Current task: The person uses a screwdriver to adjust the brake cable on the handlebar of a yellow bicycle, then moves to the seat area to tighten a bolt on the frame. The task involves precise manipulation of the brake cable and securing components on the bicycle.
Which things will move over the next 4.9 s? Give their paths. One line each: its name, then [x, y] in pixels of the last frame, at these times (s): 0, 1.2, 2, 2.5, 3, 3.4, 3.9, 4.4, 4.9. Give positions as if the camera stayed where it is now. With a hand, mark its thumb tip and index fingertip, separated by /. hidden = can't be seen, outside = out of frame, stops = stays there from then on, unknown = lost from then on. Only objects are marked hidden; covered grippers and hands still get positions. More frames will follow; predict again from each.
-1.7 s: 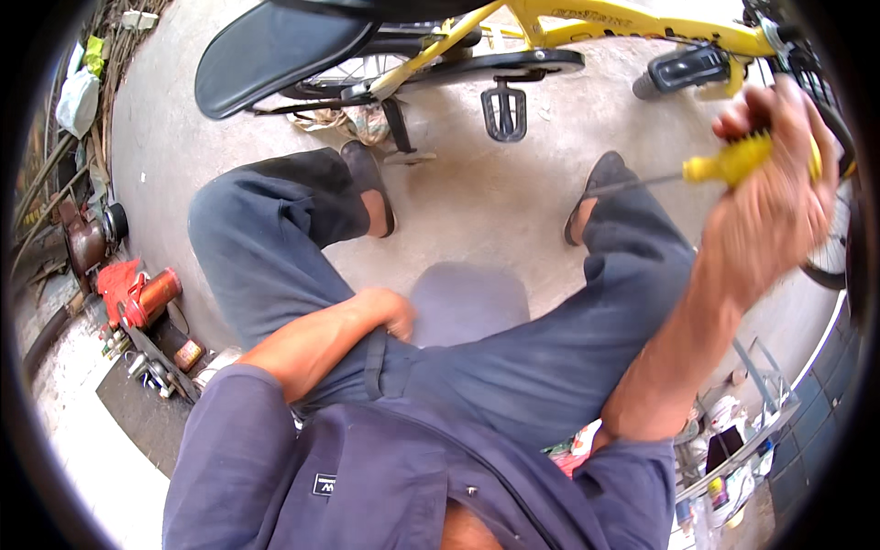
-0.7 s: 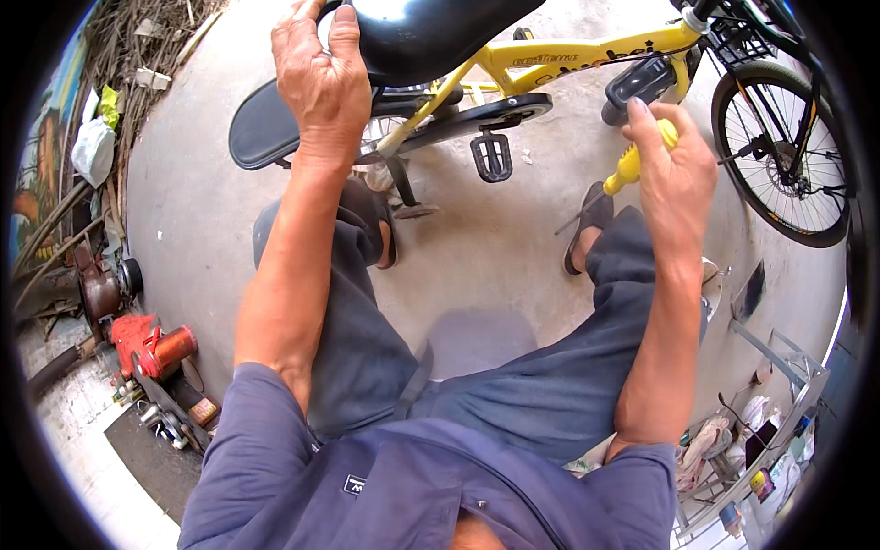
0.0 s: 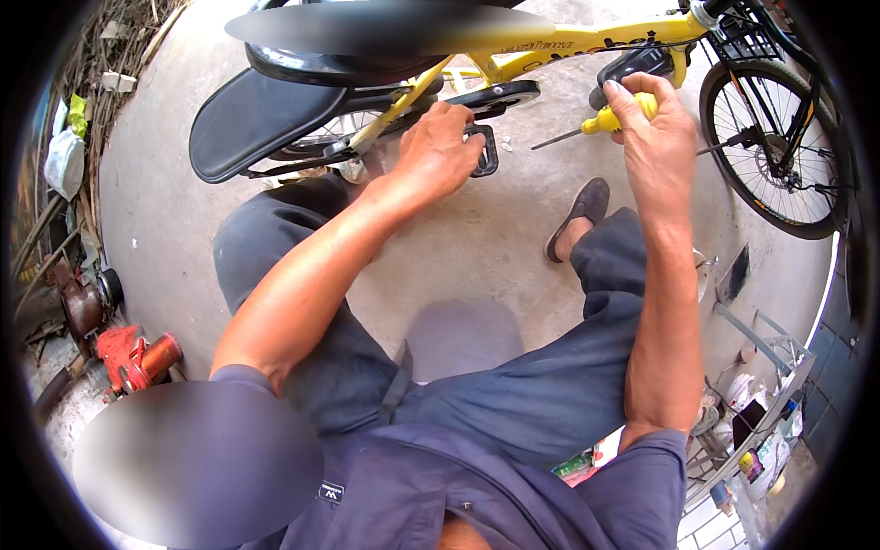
yellow-handled screwdriver: [602, 122] [607, 116] [589, 101] [596, 108] [579, 83] [569, 82] [557, 75] [549, 73] [551, 81]
left hand: [479, 137]/[467, 117] [473, 130]/[467, 102] [469, 120]/[464, 110] [464, 125]/[451, 111] [470, 134]/[462, 113] [478, 109]/[476, 97] [494, 104]/[493, 89] [494, 104]/[490, 90] [477, 148]/[477, 134]
right hand: [608, 77]/[617, 80] [614, 108]/[627, 88] [603, 98]/[613, 70] [609, 101]/[621, 75] [593, 86]/[612, 47] [589, 88]/[609, 40] [568, 80]/[590, 29] [561, 75]/[580, 25] [562, 83]/[580, 35]

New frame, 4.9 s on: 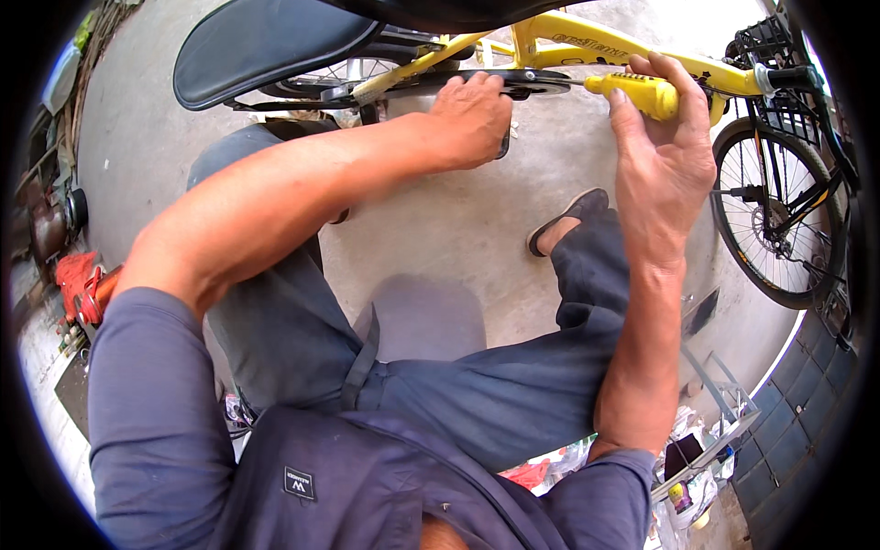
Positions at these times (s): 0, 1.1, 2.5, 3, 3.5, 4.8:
yellow-handled screwdriver: [605, 85] [603, 77] [612, 84] [616, 85] [611, 82] [616, 69]
left hand: [488, 127]/[491, 113] [480, 140]/[480, 125] stops
right hand: [615, 92]/[652, 52] [617, 87]/[645, 41] [628, 91]/[656, 53] [630, 95]/[663, 53] [627, 94]/[659, 55] [626, 53]/[663, 44]

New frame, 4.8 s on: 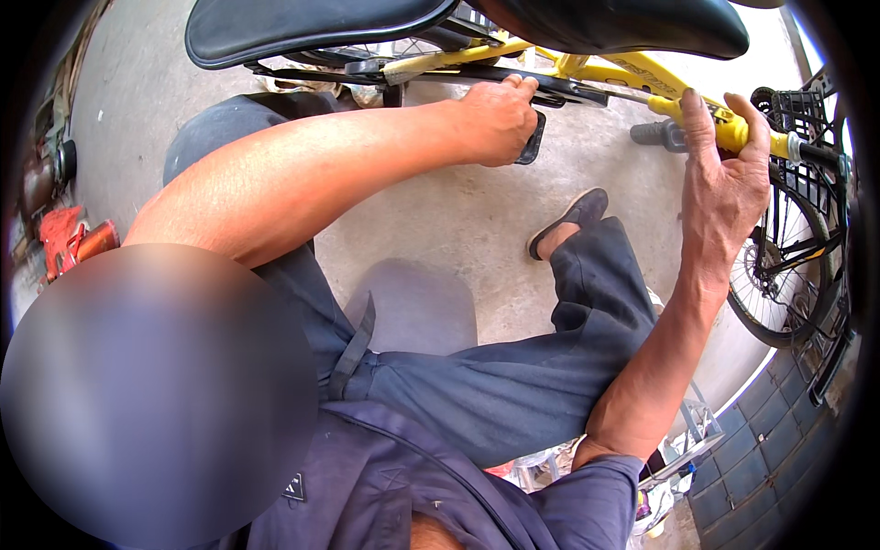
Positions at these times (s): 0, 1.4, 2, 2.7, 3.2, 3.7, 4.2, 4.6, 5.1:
right hand: [685, 99]/[717, 96] [675, 85]/[704, 100] [677, 101]/[703, 109] [684, 98]/[706, 113] [667, 105]/[696, 98] [668, 110]/[699, 100] [669, 118]/[691, 110] [676, 98]/[702, 104] [701, 116]/[729, 115]

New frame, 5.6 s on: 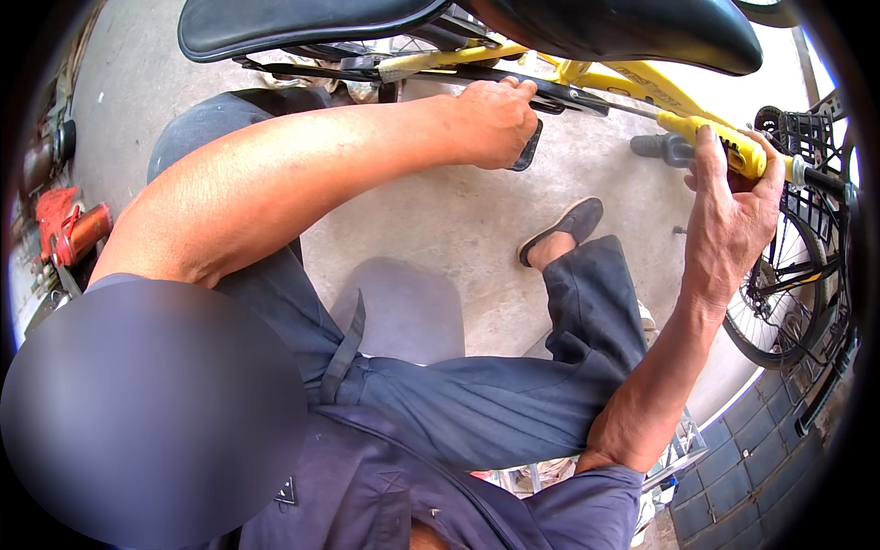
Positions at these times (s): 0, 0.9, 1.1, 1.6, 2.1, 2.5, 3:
right hand: [705, 128]/[733, 127] [697, 138]/[731, 129] [698, 142]/[734, 133] stops

